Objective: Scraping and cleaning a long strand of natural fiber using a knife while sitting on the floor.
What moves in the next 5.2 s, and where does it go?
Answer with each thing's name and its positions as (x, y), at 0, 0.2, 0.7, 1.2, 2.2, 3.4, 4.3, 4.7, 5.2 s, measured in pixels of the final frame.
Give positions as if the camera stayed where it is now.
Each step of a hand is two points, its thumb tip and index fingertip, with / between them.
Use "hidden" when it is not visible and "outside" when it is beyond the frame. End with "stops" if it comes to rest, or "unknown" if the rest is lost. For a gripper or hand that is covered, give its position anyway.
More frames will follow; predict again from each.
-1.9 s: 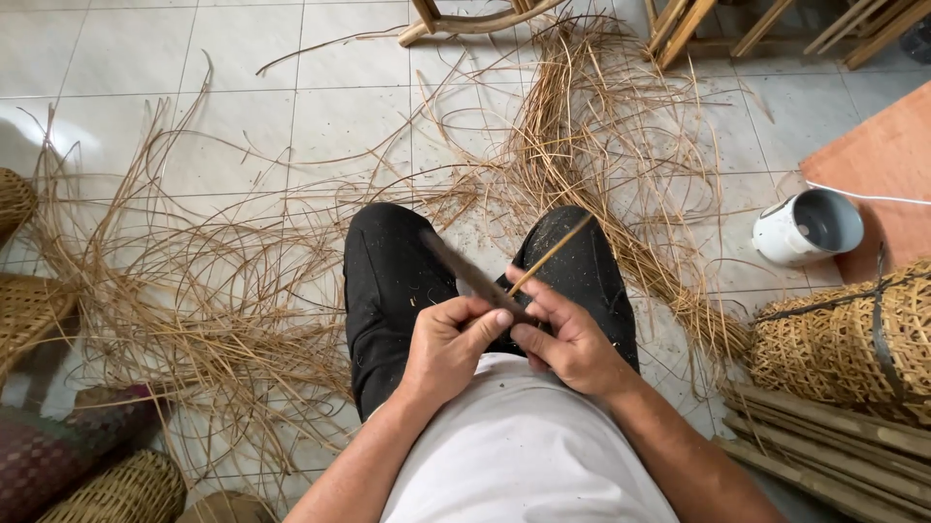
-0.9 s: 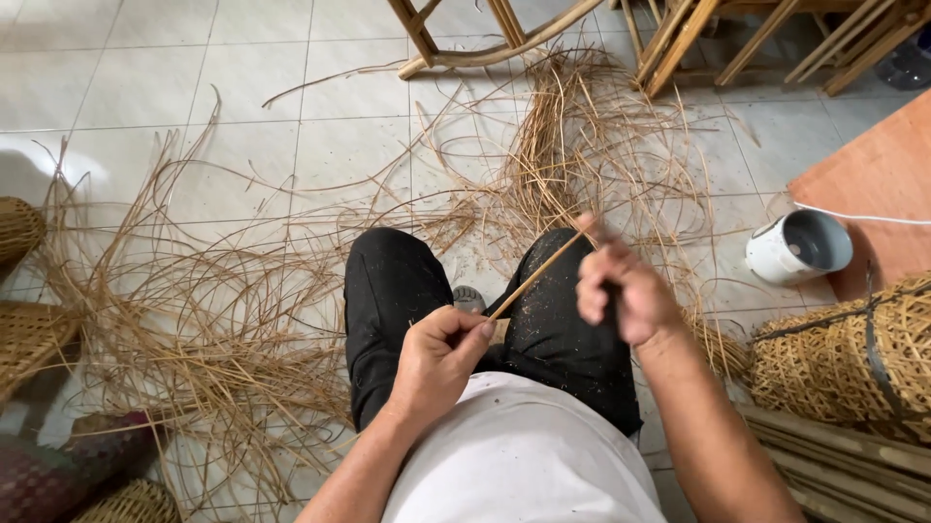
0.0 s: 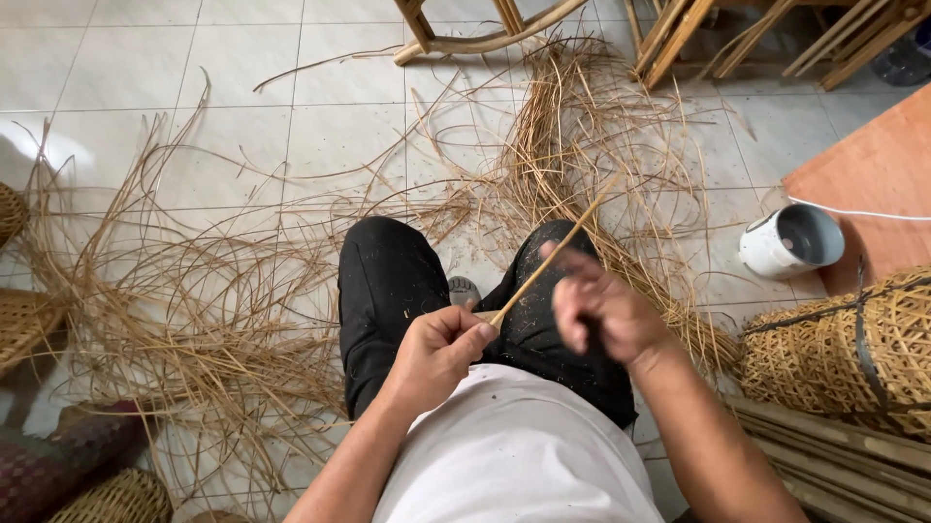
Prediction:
knife with dark blade and black handle: (585, 308) (569, 338) (553, 349) (611, 281) (508, 309) (563, 324) (524, 326) (502, 297) (492, 306)
left hand: (487, 331)/(491, 338) (492, 333)/(496, 339) (490, 333)/(489, 332) (480, 330)/(482, 338) (491, 333)/(494, 333) (491, 326)/(504, 316) (490, 318)/(499, 320) (486, 330)/(502, 311) (509, 327)/(514, 335)
right hand: (572, 291)/(545, 247) (549, 323)/(522, 272) (535, 336)/(504, 295) (613, 251)/(593, 210) (531, 333)/(502, 289) (551, 299)/(524, 262) (531, 335)/(503, 286) (524, 329)/(506, 267) (524, 343)/(500, 290)

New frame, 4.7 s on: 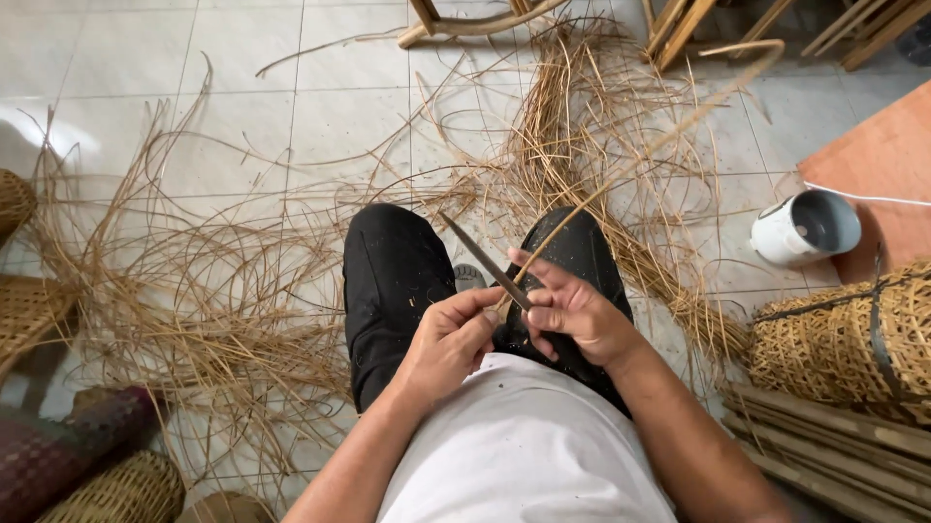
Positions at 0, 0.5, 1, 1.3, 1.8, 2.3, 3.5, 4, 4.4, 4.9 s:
knife with dark blade and black handle: (508, 285) (497, 294) (489, 293) (482, 295) (486, 292) (479, 296) (581, 267) (505, 305) (581, 306) (586, 269)
long rattan fiber strand: (538, 251) (537, 245) (535, 244) (540, 248) (545, 255) (539, 251) (533, 266) (545, 254) (523, 274) (536, 269)
left hand: (492, 318)/(507, 298) (514, 314)/(520, 322) (517, 314)/(517, 327) (512, 316)/(515, 328) (508, 313)/(512, 317) (517, 316)/(521, 315) (486, 307)/(503, 313) (487, 303)/(504, 319) (495, 310)/(507, 320) (489, 305)/(501, 317)
right hand: (530, 316)/(513, 255) (530, 331)/(506, 277) (520, 332)/(522, 258) (514, 333)/(516, 260) (513, 328)/(515, 257) (514, 334)/(511, 261) (579, 262)/(558, 213) (529, 331)/(506, 286) (565, 272)/(533, 274) (590, 274)/(563, 232)

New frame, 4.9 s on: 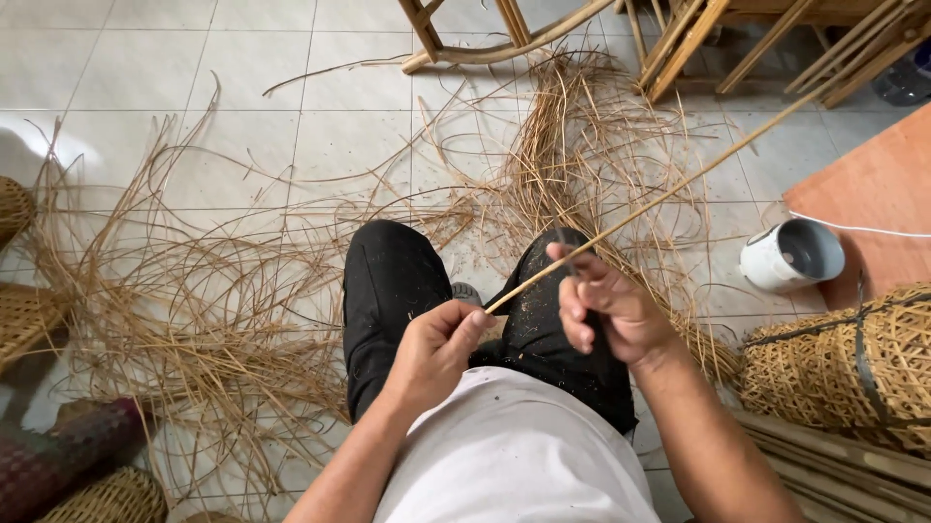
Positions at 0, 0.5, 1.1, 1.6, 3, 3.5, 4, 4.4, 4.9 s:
knife with dark blade and black handle: (577, 283) (520, 309) (556, 340) (570, 320) (541, 325) (509, 311) (483, 307) stops
left hand: (483, 317)/(495, 329) (488, 323)/(491, 337) (483, 319)/(486, 336) (486, 322)/(491, 331) (486, 331)/(497, 340) (488, 341)/(504, 323) (515, 330)/(521, 337) (507, 335)/(511, 340) (504, 333)/(506, 339)
right hand: (582, 288)/(555, 247) (540, 328)/(514, 294) (543, 320)/(513, 279) (555, 297)/(525, 258) (535, 320)/(507, 282) (529, 338)/(504, 296) (516, 344)/(503, 281) (515, 348)/(504, 287) (510, 343)/(506, 279)

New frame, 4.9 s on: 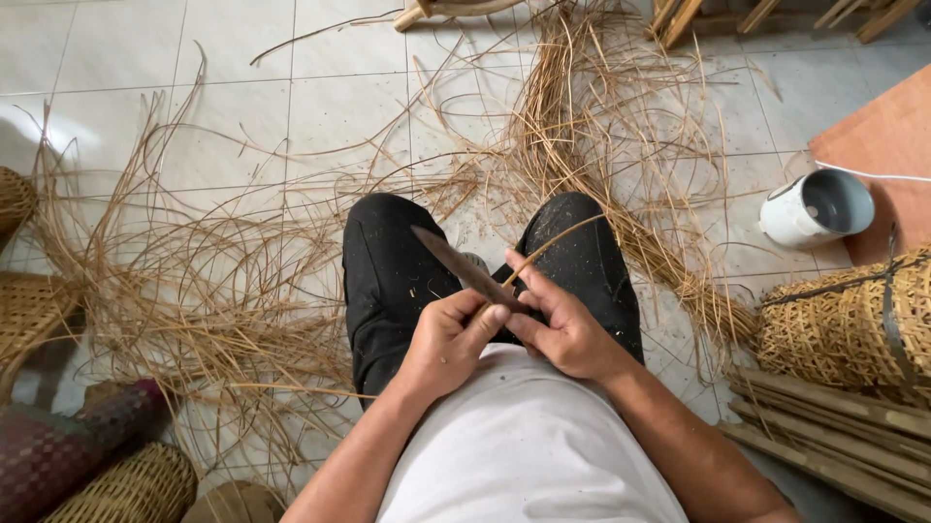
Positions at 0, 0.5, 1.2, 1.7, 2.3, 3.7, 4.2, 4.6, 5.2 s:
knife with dark blade and black handle: (483, 285) (481, 288) (563, 302) (487, 300) (576, 296) (582, 281) (609, 268) (601, 267) (516, 287)
left hand: (504, 311)/(507, 317) (517, 311)/(526, 317) (498, 320)/(510, 319) (497, 311)/(509, 311) (485, 307)/(498, 312) (491, 305)/(499, 313) (488, 309)/(497, 325) (493, 316)/(499, 320) (495, 308)/(505, 319)
right hand: (513, 321)/(506, 255) (512, 327)/(510, 250) (549, 290)/(517, 272) (517, 328)/(489, 284) (560, 272)/(529, 232) (572, 265)/(547, 222) (601, 244)/(576, 200) (593, 243)/(569, 208) (540, 312)/(511, 267)

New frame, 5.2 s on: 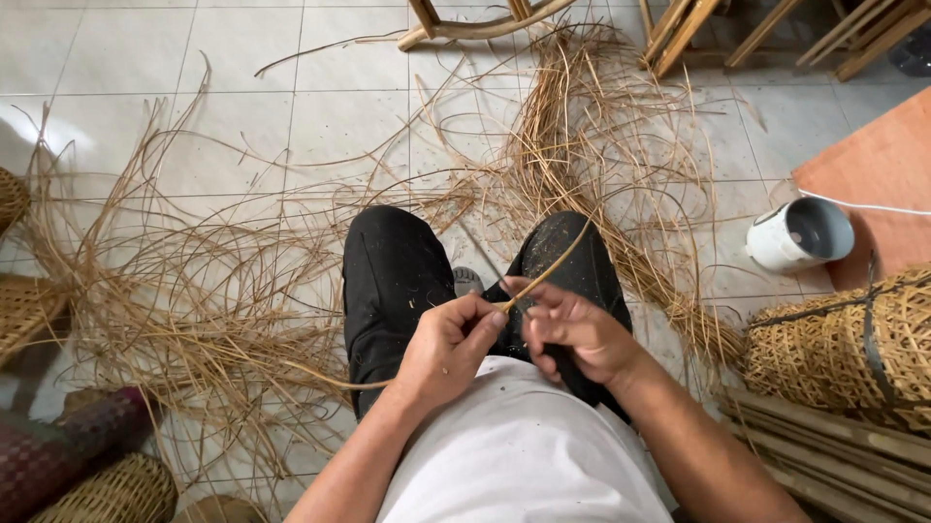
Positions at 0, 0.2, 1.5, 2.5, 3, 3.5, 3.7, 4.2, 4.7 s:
knife with dark blade and black handle: (515, 299) (576, 272) (483, 299) (473, 303) (477, 304) (501, 293) (486, 307) (603, 265) (524, 299)
long rattan fiber strand: (541, 278) (529, 276) (529, 257) (532, 263) (534, 272) (527, 261) (526, 266) (516, 272) (531, 271)
left hand: (495, 320)/(504, 331) (486, 320)/(495, 328) (505, 323)/(510, 319) (504, 320)/(510, 317) (514, 322)/(516, 311) (493, 313)/(498, 311) (488, 312)/(494, 320) (481, 311)/(487, 321) (495, 318)/(502, 319)
right hand: (538, 325)/(511, 280) (580, 275)/(557, 236) (518, 340)/(498, 283) (510, 346)/(503, 276) (517, 343)/(500, 283) (520, 328)/(510, 266) (520, 345)/(494, 297) (597, 245)/(580, 202) (539, 315)/(514, 277)

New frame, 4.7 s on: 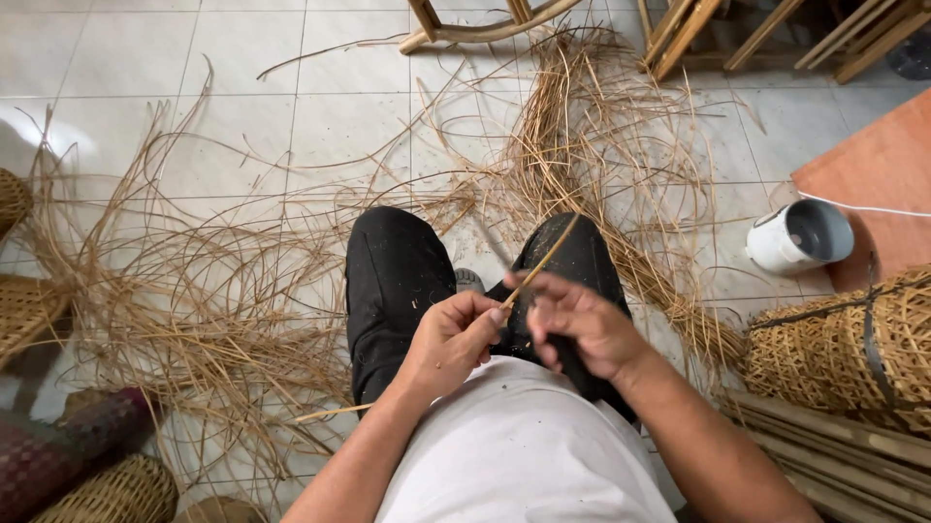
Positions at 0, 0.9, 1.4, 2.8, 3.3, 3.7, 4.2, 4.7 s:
knife with dark blade and black handle: (527, 299) (577, 309) (599, 296) (504, 298) (541, 330) (572, 311) (568, 323) (499, 298)
long rattan fiber strand: (534, 272) (527, 272) (524, 280) (532, 263) (516, 291) (524, 276) (522, 272) (525, 261)
left hand: (498, 318)/(505, 319) (491, 313)/(496, 326) (493, 321)/(501, 326) (485, 309)/(492, 302) (492, 311)/(498, 306) (487, 317)/(494, 320) (493, 310)/(501, 309) (487, 316)/(505, 308)
right hand: (541, 315)/(517, 277) (564, 296)/(543, 250) (581, 271)/(556, 228) (543, 325)/(516, 279) (538, 321)/(510, 287) (560, 279)/(541, 294) (551, 302)/(529, 260) (525, 332)/(512, 264)

